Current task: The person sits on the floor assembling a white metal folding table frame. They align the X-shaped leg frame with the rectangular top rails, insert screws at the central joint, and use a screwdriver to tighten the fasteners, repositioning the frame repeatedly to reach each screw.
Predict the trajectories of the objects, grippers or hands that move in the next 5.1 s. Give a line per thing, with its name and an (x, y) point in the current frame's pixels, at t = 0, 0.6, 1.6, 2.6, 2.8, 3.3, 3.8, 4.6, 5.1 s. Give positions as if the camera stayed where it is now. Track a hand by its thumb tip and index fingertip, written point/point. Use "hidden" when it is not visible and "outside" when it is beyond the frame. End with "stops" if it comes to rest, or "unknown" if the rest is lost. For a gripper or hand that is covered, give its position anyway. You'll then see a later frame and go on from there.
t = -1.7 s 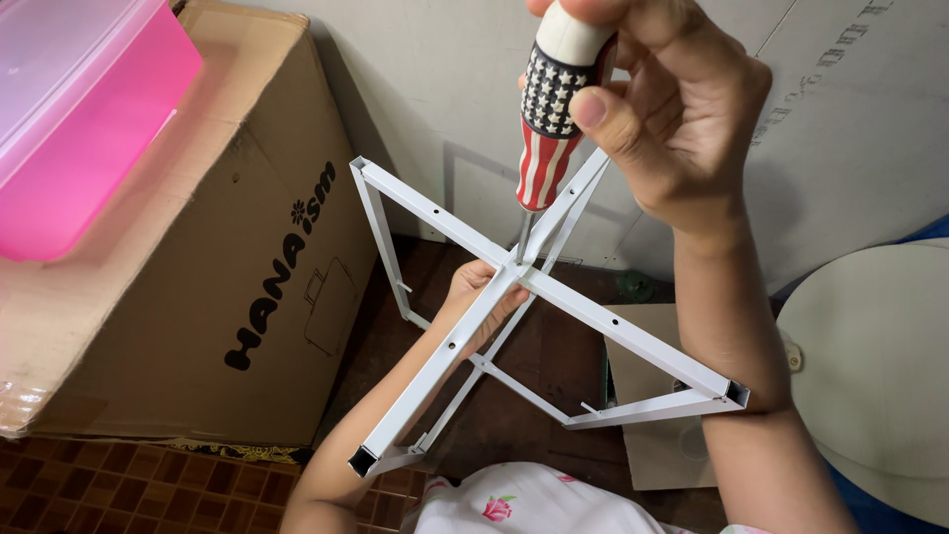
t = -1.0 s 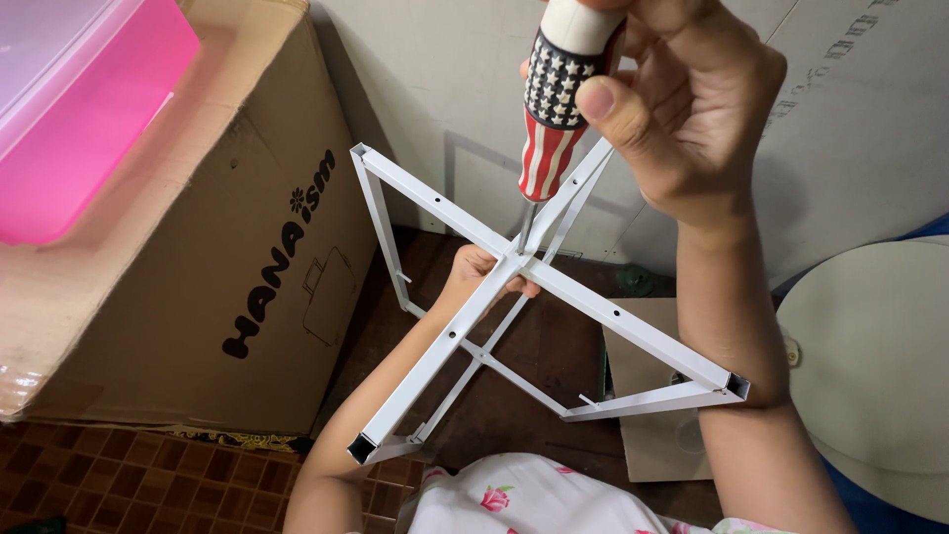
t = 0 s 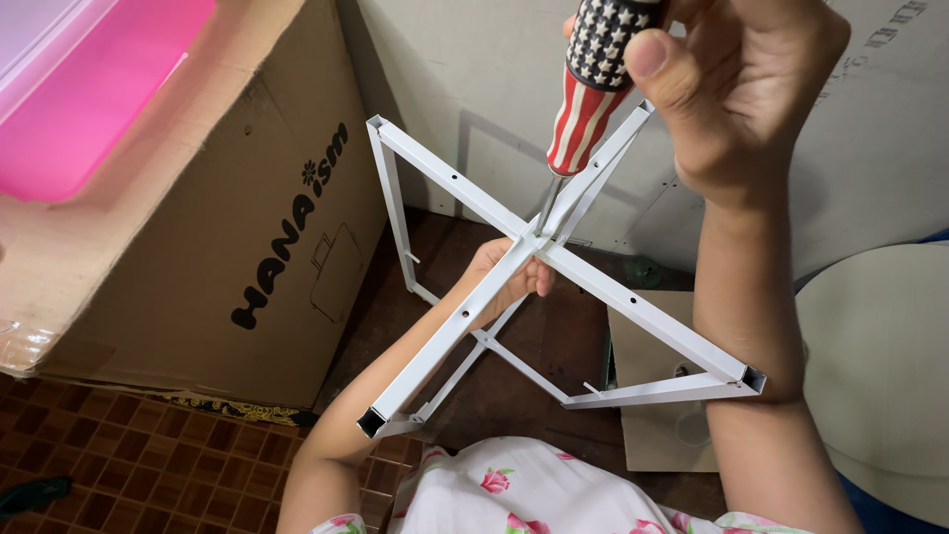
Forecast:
left hand: (522, 255)/(540, 263) (523, 242)/(534, 236) (523, 246)/(534, 239) (528, 249)/(531, 237) (529, 252)/(533, 241) (528, 251)/(529, 241) (528, 246)/(533, 239) (529, 251)/(532, 240) (533, 253)/(541, 249)
right hand: (630, 54)/(646, 33) (658, 38)/(678, 32) (648, 25)/(657, 37) (645, 44)/outside (651, 53)/outside (654, 47)/outside (659, 44)/outside (644, 60)/(646, 18) (661, 34)/(663, 3)

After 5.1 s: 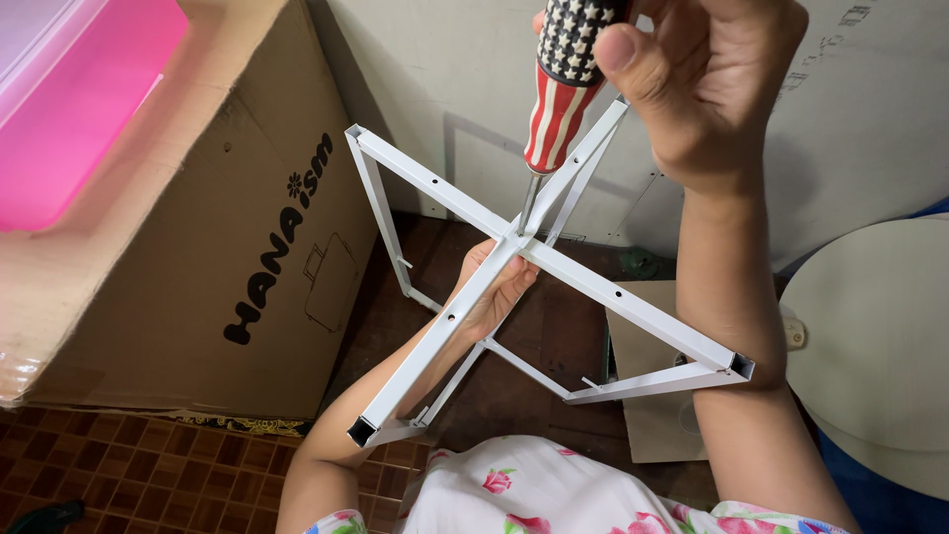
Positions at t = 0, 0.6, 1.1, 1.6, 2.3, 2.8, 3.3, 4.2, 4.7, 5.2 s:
screwdriver with American flag handle: (565, 85) (558, 85) (561, 93) (561, 95) (573, 95) (559, 97) (566, 95) (554, 100) (556, 103) (566, 108)
left hand: (519, 253)/(527, 249) (518, 250)/(522, 240) (519, 250)/(526, 241) (522, 247)/(526, 236) (521, 250)/(524, 239) (521, 249)/(524, 238) (520, 250)/(522, 238) (520, 251)/(521, 238) (522, 248)/(514, 237) (512, 240)/(510, 225)
right hand: (612, 31)/(613, 1) (622, 39)/outside (624, 36)/(600, 21) (644, 28)/(655, 42) (626, 54)/(672, 18) (622, 45)/(656, 41) (632, 56)/(644, 50) (612, 77)/(630, 59) (597, 46)/(611, 48) (597, 94)/(602, 75)

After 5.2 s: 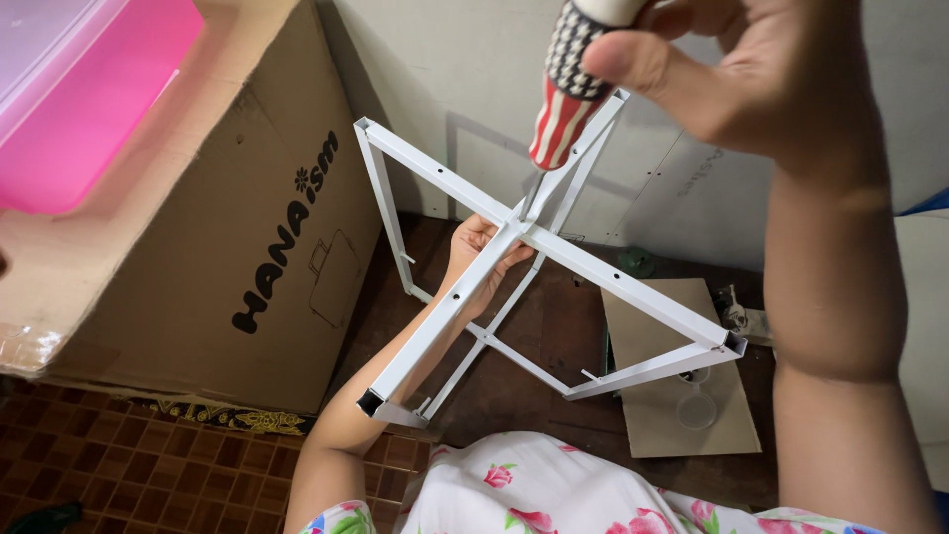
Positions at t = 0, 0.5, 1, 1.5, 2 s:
screwdriver with American flag handle: (574, 89) (902, 259) (551, 388) (518, 404) (512, 404)
left hand: (515, 234)/(513, 219) (513, 232)/(514, 217) (521, 240)/(520, 231) (519, 241)/(526, 234) (522, 235)/(507, 232)
right hand: (602, 80)/(605, 63) (777, 321)/(801, 291) (558, 415)/(570, 404) (539, 422)/(551, 413) (527, 376)/(527, 368)

